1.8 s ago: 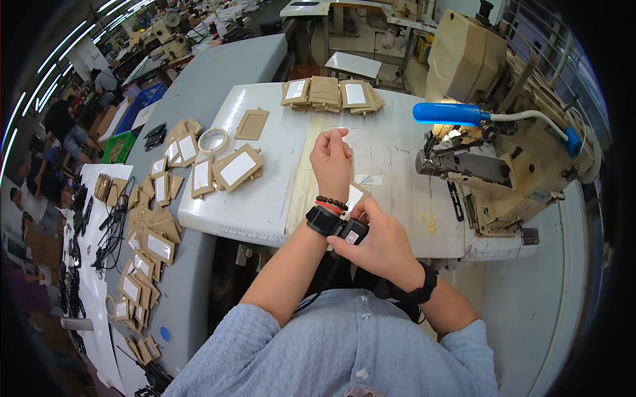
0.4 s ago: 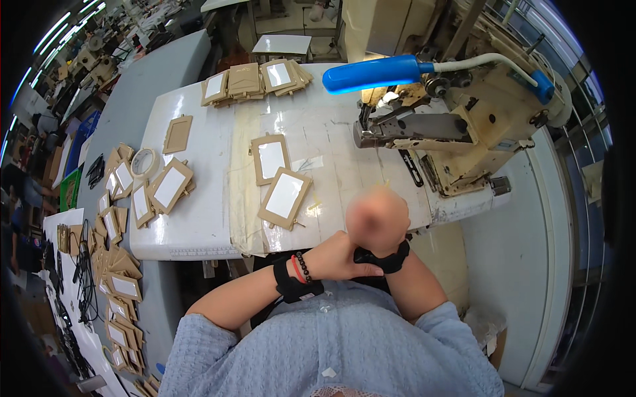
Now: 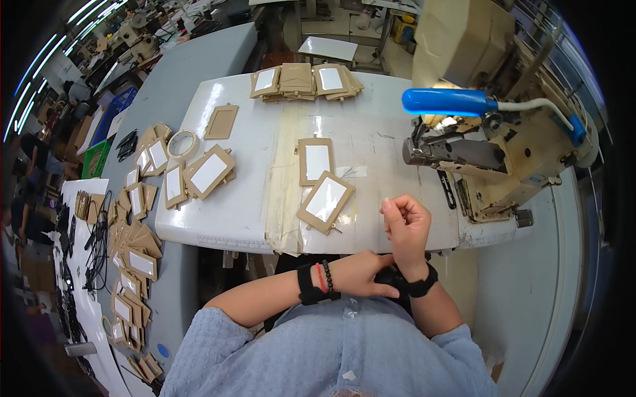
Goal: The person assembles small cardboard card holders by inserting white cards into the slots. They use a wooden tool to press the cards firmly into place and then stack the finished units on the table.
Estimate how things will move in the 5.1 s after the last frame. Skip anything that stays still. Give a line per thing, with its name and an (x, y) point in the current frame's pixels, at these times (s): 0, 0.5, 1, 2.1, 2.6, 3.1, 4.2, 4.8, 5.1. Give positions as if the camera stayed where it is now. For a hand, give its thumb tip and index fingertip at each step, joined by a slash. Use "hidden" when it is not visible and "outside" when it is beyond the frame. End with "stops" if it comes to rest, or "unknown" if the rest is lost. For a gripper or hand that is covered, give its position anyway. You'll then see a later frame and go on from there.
tan card holder with white window: (326, 201) (327, 195) (325, 213) (356, 227) (355, 232) (341, 246) (347, 255) stops
left hand: (394, 295)/(394, 266) (332, 215)/(309, 188) (330, 229)/(317, 214) (323, 247)/(337, 229) (323, 252)/(337, 233) (335, 244)/(346, 237) (342, 261)/(348, 239) stops
right hand: (384, 204)/(384, 211) (388, 223)/(378, 225) (404, 237)/(392, 235) (393, 216)/(384, 217) (391, 219)/(382, 220) (396, 228)/(392, 218) (362, 254)/(357, 241) stops

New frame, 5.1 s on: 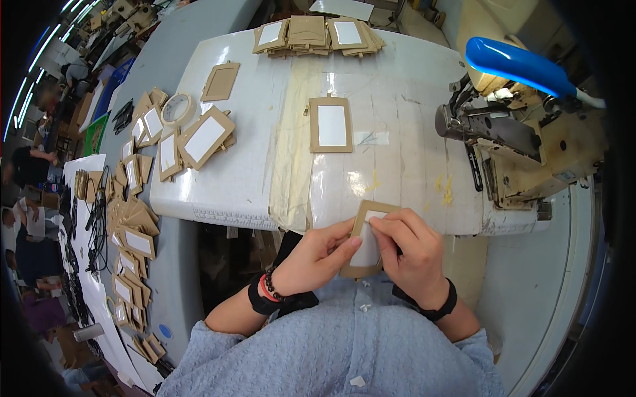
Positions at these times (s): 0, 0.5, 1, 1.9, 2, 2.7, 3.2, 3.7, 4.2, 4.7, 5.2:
left hand: (358, 242)/(368, 220) (357, 243)/(371, 226) (359, 248)/(373, 233) (360, 235)/(369, 220) (359, 236)/(369, 220) (361, 237)/(373, 218) (364, 242)/(375, 231) (366, 237)/(378, 227) (368, 236)/(383, 221) (362, 238)/(378, 221) (359, 241)/(372, 225)
right hand: (382, 234)/(379, 222) (373, 232)/(383, 229) (373, 238)/(381, 232) (383, 230)/(384, 222) (383, 230)/(384, 222) (383, 229)/(385, 224) (376, 232)/(386, 227) (384, 231)/(391, 225) (386, 234)/(394, 228) stops

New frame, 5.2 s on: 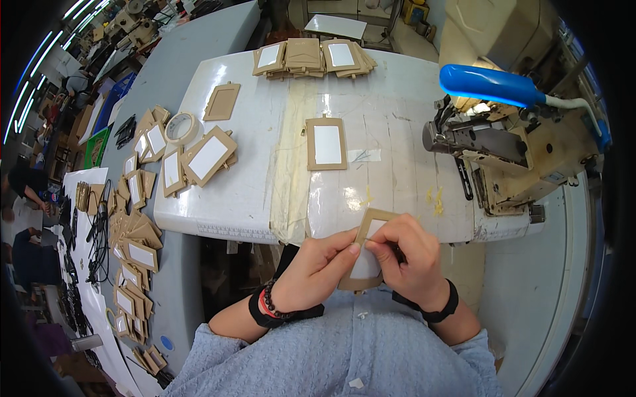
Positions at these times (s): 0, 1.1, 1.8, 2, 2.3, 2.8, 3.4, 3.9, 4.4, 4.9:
wooden-handled awl: hidden hidden hidden hidden hidden hidden (439, 241) (401, 283) (387, 280) (387, 280)
left hand: (354, 251)/(366, 236) (357, 250)/(370, 232) (356, 249)/(370, 231) (355, 251)/(370, 235) (356, 254)/(371, 239) (358, 254)/(371, 237) (346, 234)/(366, 229) stops
right hand: (372, 241)/(382, 239) (378, 243)/(387, 240) (377, 241)/(386, 241) (374, 241)/(383, 240) (369, 245)/(381, 243) (372, 247)/(381, 244) (438, 229)/(419, 205) (374, 272)/(374, 259) (366, 265)/(366, 259) unknown

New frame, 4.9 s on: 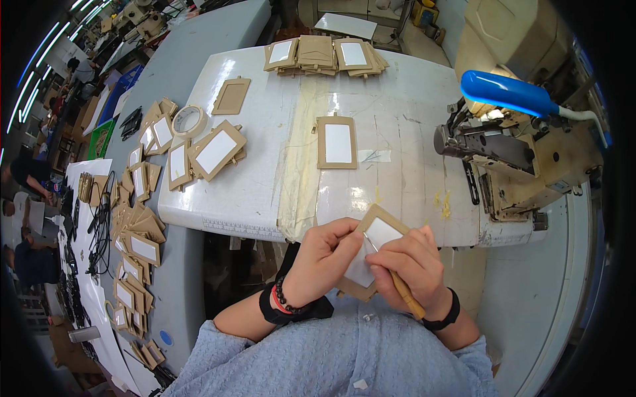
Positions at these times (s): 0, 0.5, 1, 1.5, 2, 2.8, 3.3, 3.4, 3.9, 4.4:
tan card holder with white window: (371, 252) (371, 252) (373, 252) (376, 272) (369, 267) (367, 267) (373, 275) (375, 274) (369, 273) (369, 272)
wooden-handled awl: (396, 281) (396, 281) (398, 282) (416, 231) (397, 296) (397, 294) (423, 257) (426, 245) (421, 289) (409, 292)
left hand: (358, 236)/(371, 235) (360, 235)/(372, 235) (361, 237)/(367, 232) (371, 255)/(369, 258) (364, 248)/(377, 246) (361, 250)/(373, 247) (367, 263)/(372, 260) (368, 264)/(374, 260) (366, 253)/(377, 254) (365, 252)/(378, 252)

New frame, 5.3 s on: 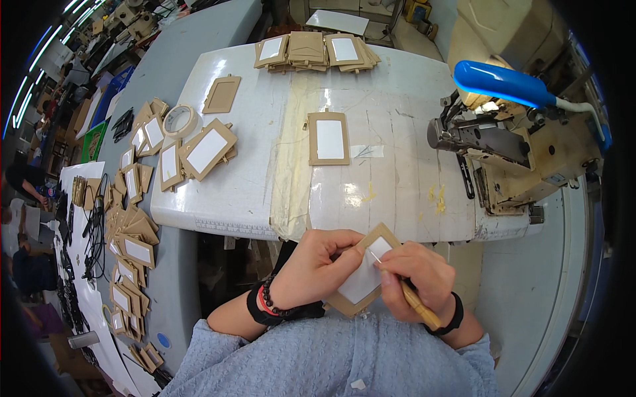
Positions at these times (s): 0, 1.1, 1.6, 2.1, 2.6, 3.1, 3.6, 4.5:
tan card holder with white window: hidden (364, 250) (358, 259) (368, 247) (374, 225) (383, 201) (354, 209) (359, 215)
wooden-handled awl: (405, 291) (387, 278) (434, 260) (411, 236) (412, 247) (442, 207) (413, 256) (405, 276)
right hand: (387, 271)/(389, 266) (374, 257)/(375, 253) (398, 254)/(400, 242) (384, 224)/(385, 200) (391, 235)/(385, 223) (409, 202)/(420, 190) (409, 251)/(385, 242) (385, 259)/(381, 251)

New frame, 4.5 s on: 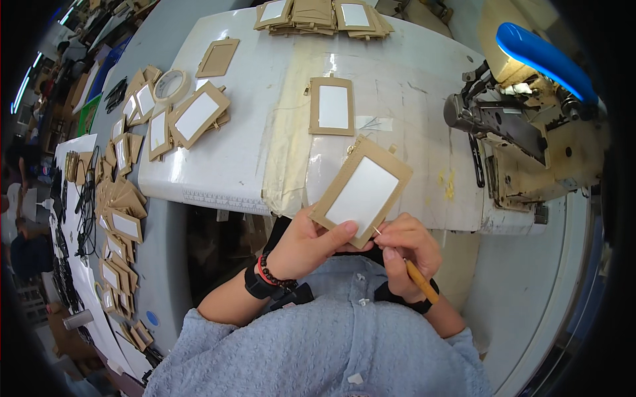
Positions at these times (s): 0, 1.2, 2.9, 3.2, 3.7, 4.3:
wooden-handled awl: (408, 267) (420, 235) (409, 262) (422, 229) (423, 252) (416, 267)
right hand: (388, 246)/(384, 237) (395, 227)/(382, 226) (388, 237)/(383, 232) (397, 223)/(386, 223) (397, 232)/(392, 228) (392, 243)/(389, 241)

